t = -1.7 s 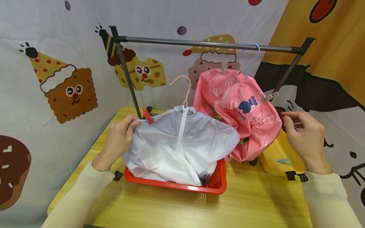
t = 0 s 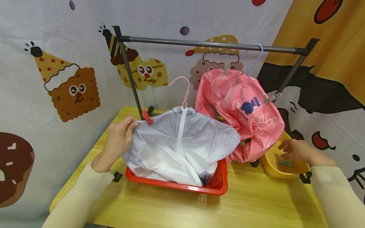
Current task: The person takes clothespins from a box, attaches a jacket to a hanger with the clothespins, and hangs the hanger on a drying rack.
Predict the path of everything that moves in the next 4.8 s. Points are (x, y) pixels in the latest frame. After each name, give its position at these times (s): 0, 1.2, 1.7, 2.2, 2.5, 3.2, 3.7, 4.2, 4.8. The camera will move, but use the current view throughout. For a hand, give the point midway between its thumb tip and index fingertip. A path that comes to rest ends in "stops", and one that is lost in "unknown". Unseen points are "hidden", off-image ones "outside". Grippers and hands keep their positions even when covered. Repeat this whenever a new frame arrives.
light blue clothespin: (286, 163) (289, 167) hidden hidden hidden hidden hidden (295, 128) (300, 121)
right hand: (283, 154) (282, 163) (283, 156) (286, 151) (285, 150) (285, 142) (290, 136) (297, 129) (299, 121)

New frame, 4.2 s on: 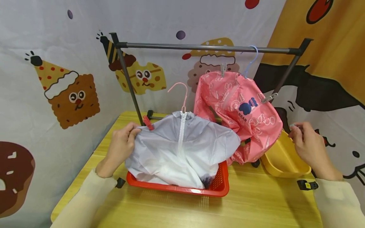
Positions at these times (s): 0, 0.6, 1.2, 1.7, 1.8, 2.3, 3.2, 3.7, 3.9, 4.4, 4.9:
light blue clothespin: (293, 127) (296, 120) (289, 116) (270, 118) (264, 118) (242, 122) (231, 123) (229, 122) (227, 122) (223, 124) (222, 126)
right hand: (295, 128) (297, 120) (288, 116) (268, 117) (264, 118) (245, 125) (235, 126) (233, 122) (232, 122) (227, 123) (224, 126)

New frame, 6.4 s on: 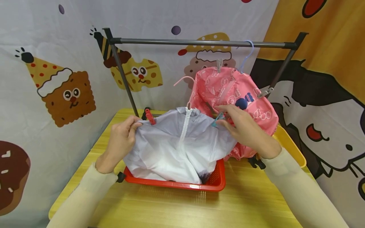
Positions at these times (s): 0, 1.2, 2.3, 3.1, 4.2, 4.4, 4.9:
grey and white zip jacket on a pink hanger with a red clothespin: (180, 145) (179, 144) (179, 143) (181, 141) (180, 132) (180, 129) (180, 120)
light blue clothespin: (217, 120) (218, 119) (219, 118) (222, 116) (229, 107) (231, 105) (233, 97)
left hand: (142, 123) (141, 122) (140, 120) (139, 115) (135, 118) (135, 120) (141, 124)
right hand: (218, 118) (223, 127) (222, 131) (226, 129) (231, 122) (232, 119) (233, 111)

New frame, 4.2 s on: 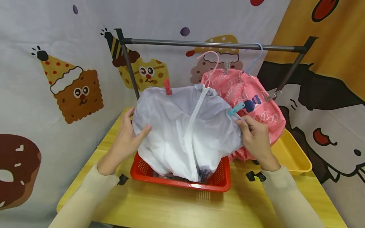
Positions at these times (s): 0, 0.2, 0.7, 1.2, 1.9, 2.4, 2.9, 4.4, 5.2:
grey and white zip jacket on a pink hanger with a red clothespin: (187, 132) (187, 129) (188, 120) (189, 114) (194, 112) (197, 115) (199, 118) (202, 121) (202, 121)
light blue clothespin: (236, 109) (238, 107) (241, 98) (240, 93) (240, 92) (243, 95) (245, 98) (251, 100) (251, 102)
red plastic basket: (181, 166) (181, 166) (181, 166) (181, 166) (181, 166) (181, 166) (181, 166) (183, 156) (175, 156)
left hand: (143, 117) (144, 119) (149, 123) (164, 126) (196, 135) (194, 134) unknown
right hand: (238, 123) (239, 121) (241, 113) (240, 108) (240, 107) (242, 110) (244, 111) (249, 113) (249, 115)

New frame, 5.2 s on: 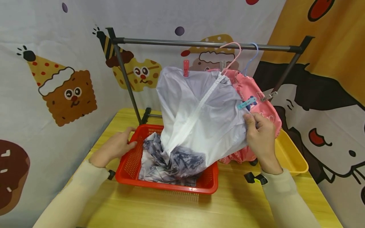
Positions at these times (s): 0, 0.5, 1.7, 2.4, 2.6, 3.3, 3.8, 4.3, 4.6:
grey and white zip jacket on a pink hanger with a red clothespin: (197, 123) (196, 123) (194, 124) (196, 125) (196, 126) (198, 134) (197, 137) stops
light blue clothespin: (247, 103) (248, 104) (245, 105) (247, 107) (247, 108) (240, 114) (236, 116) (233, 117) (231, 118)
red plastic basket: (170, 159) (162, 158) (159, 158) stops
left hand: (137, 138) (129, 137) (131, 130) (168, 132) (170, 134) (179, 155) (180, 158) (176, 160) (174, 157)
right hand: (244, 117) (245, 118) (242, 118) (244, 121) (245, 121) (241, 126) (237, 129) (234, 129) (234, 130)

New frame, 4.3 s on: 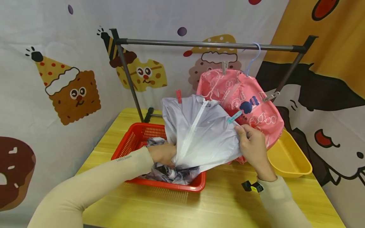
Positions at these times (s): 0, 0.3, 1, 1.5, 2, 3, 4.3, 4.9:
grey and white zip jacket on a pink hanger with a red clothespin: (197, 139) (196, 138) (198, 126) (201, 129) (201, 131) (201, 135) (209, 112) (221, 104)
light blue clothespin: (235, 117) (232, 118) (242, 114) (243, 113) (243, 114) (240, 116) (250, 106) (260, 102)
left hand: (178, 160) (176, 156) (177, 130) (182, 139) (181, 161) (180, 158) (181, 115) (197, 98)
right hand: (236, 130) (236, 130) (241, 127) (242, 127) (241, 127) (240, 130) (249, 121) (259, 118)

